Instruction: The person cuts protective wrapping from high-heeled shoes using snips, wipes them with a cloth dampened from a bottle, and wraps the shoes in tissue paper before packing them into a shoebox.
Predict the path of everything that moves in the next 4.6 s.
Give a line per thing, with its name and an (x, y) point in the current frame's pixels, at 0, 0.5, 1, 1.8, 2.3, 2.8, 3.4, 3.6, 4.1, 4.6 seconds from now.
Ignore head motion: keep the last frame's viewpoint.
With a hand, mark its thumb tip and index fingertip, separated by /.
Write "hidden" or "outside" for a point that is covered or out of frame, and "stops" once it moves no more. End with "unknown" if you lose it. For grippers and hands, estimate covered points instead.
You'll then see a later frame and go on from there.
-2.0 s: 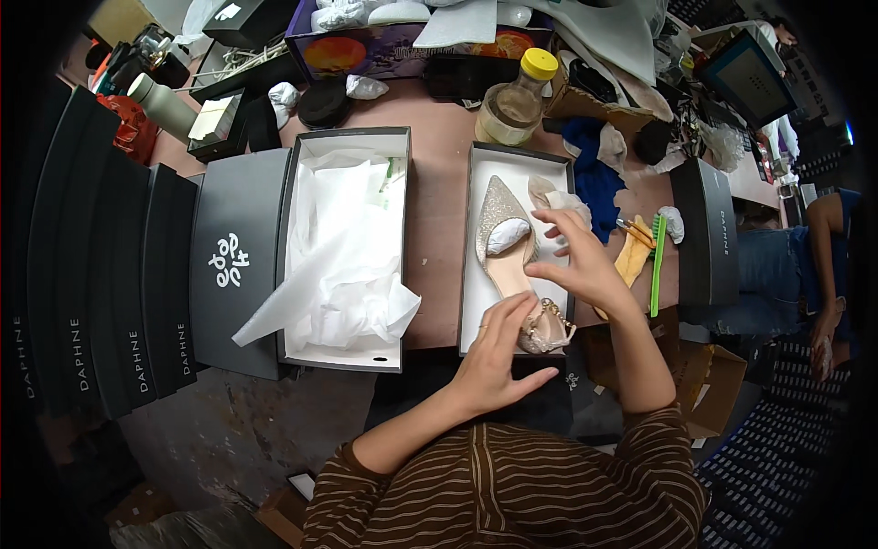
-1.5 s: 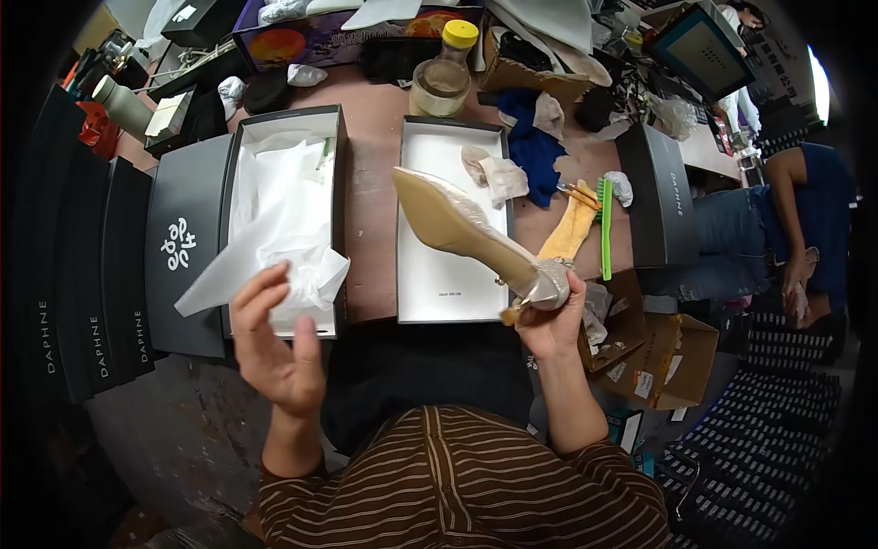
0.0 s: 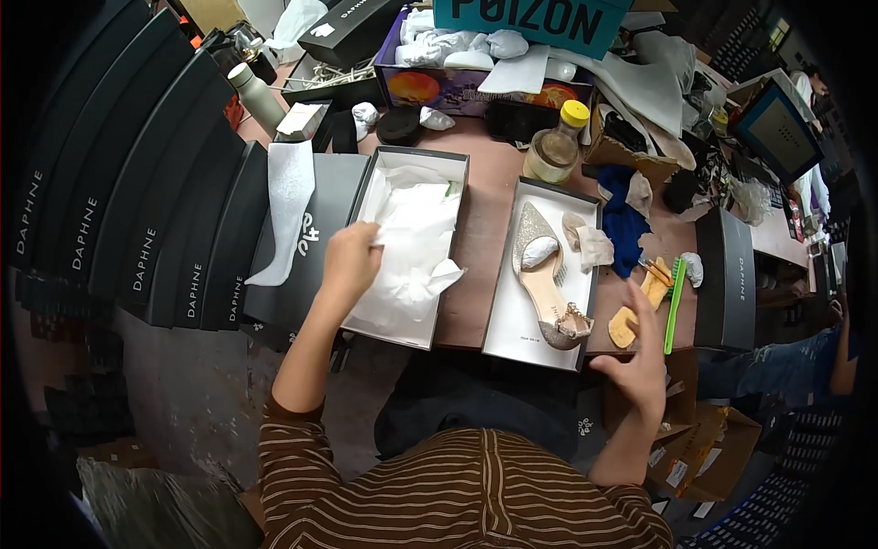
glittery high-heeled shoe: (546, 277) (546, 277) (546, 277) (546, 277) (541, 273) (571, 397) (538, 322) (543, 312) hidden hidden
white tissue shoe bag: (412, 254) (462, 142) (458, 201) (501, 128) (462, 211) (474, 210) (489, 223) (487, 238) (570, 293) (620, 331)
left hand: (378, 247)/(374, 236) (448, 209)/(466, 182) (411, 213)/(421, 192) (382, 33)/(349, 30) (390, 215)/(384, 212) (453, 239)/(458, 224) (461, 270)/(474, 248) (477, 281)/(493, 261) (548, 373)/(572, 353) (555, 295)/(572, 230)
right hand: (584, 362)/(629, 284) (465, 174)/(449, 151) (511, 176)/(507, 172) (572, 162)/(558, 136) (538, 336)/(552, 301) (643, 425)/(600, 402) (609, 359)/(559, 344) (603, 357)/(556, 336) (600, 333)/(576, 304) (653, 335)/(607, 297)

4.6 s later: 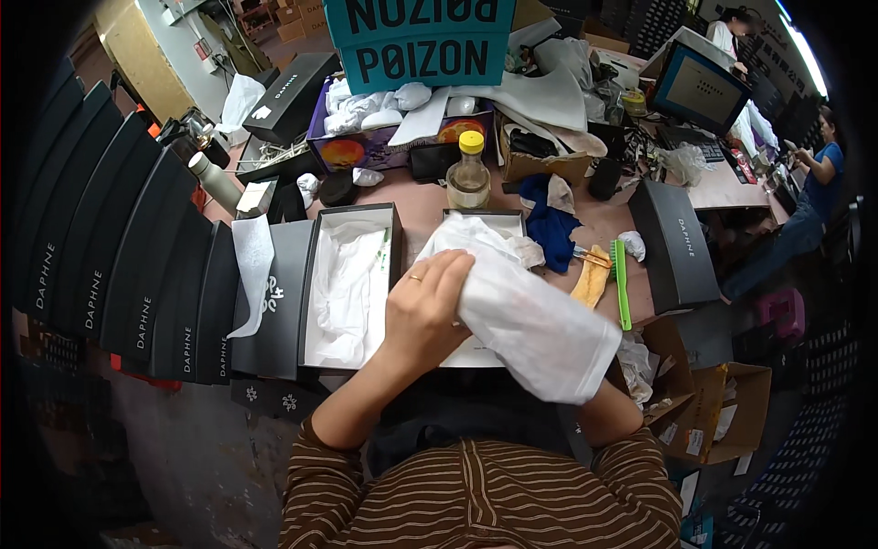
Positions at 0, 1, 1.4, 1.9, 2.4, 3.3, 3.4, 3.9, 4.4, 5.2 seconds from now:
white foam strip: (252, 274) (252, 274) (252, 274) (252, 274) (252, 274) (252, 274) (261, 278) (350, 295) (342, 320) (338, 290)
white tissue shoe bag: (521, 309) (476, 346) (492, 328) (527, 302) (436, 266) (366, 240) stops
white tissue shoe bag: (347, 288) (347, 288) (347, 288) (323, 222) (299, 283) (291, 356) (237, 378) (251, 226) (248, 259) (248, 259)
small beige wiping cloth: (527, 250) (527, 250) (527, 250) (527, 250) (527, 250) (527, 250) (527, 250) (527, 250) (527, 250) (615, 165)
left hand: (471, 298)/(461, 239) (482, 343)/(471, 300) (432, 269)/(414, 252) (301, 258)/(307, 245) (273, 295)/(260, 284) (273, 387)/(250, 358) (218, 403)/(195, 395) (244, 240)/(232, 209) (345, 279)/(321, 256) (335, 311)/(324, 278)
right hand: (553, 303)/(507, 285) (511, 343)/(488, 314) (494, 293)/(490, 274) (543, 251)/(519, 242) (440, 206)/(419, 209) (288, 269)/(260, 259) (291, 288)/(272, 282) (345, 254)/(349, 249) (351, 315)/(346, 292) (617, 182)/(623, 169)

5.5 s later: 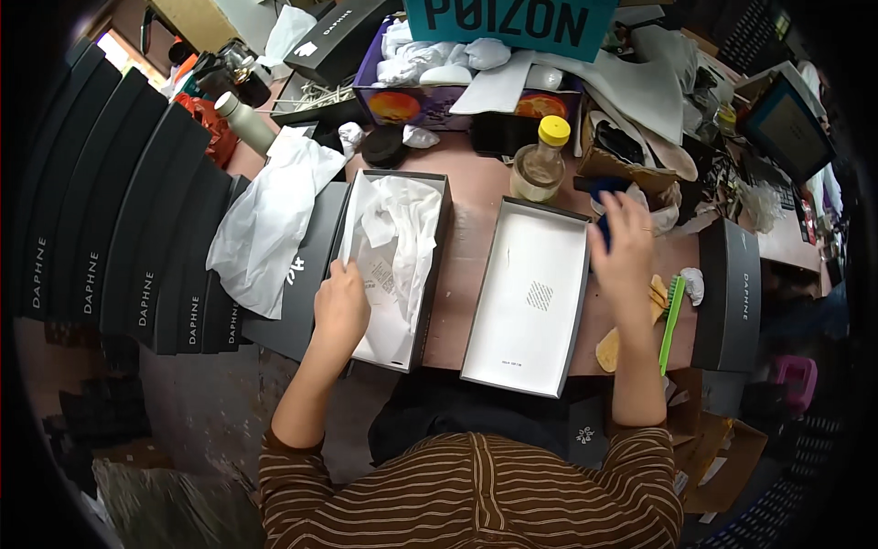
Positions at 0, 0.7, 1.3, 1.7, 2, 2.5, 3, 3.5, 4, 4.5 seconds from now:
white foam strip: (370, 295) (398, 259) (411, 298) (395, 254) (402, 236) hidden hidden hidden hidden hidden
white tissue shoe bag: (272, 222) (272, 222) (272, 222) (272, 222) (272, 222) (272, 222) (272, 222) (332, 151) (357, 194) (357, 194)
shoebox lid with white interior: (527, 295) (527, 295) (527, 295) (527, 295) (535, 295) (386, 243) (287, 271) (287, 271) (394, 233) (313, 234)
open shoebox with white interior: (388, 269) (388, 269) (388, 269) (388, 269) (388, 269) (388, 269) (388, 269) (388, 269) (406, 302) (347, 302)
closed black shoebox with white logo: (298, 272) (298, 272) (298, 272) (298, 272) (298, 272) (298, 272) (298, 272) (287, 274) (300, 345) (256, 424)
left hand: (347, 288)/(348, 266) (413, 303)/(397, 276) (420, 314)/(403, 300) (425, 354)/(406, 321) (431, 331)/(418, 299) (297, 283)/(275, 262) (270, 330)/(286, 326) (269, 331)/(280, 323) (283, 413)/(294, 396) (274, 490)/(272, 467)
right hand: (594, 231)/(604, 196) (375, 220)/(387, 212) (378, 237)/(380, 227) (456, 245)/(465, 210) (566, 360)/(585, 345) (497, 281)/(493, 248) (262, 268)/(231, 210) (390, 170)/(380, 164) (431, 239)/(459, 216) (367, 230)/(394, 204)

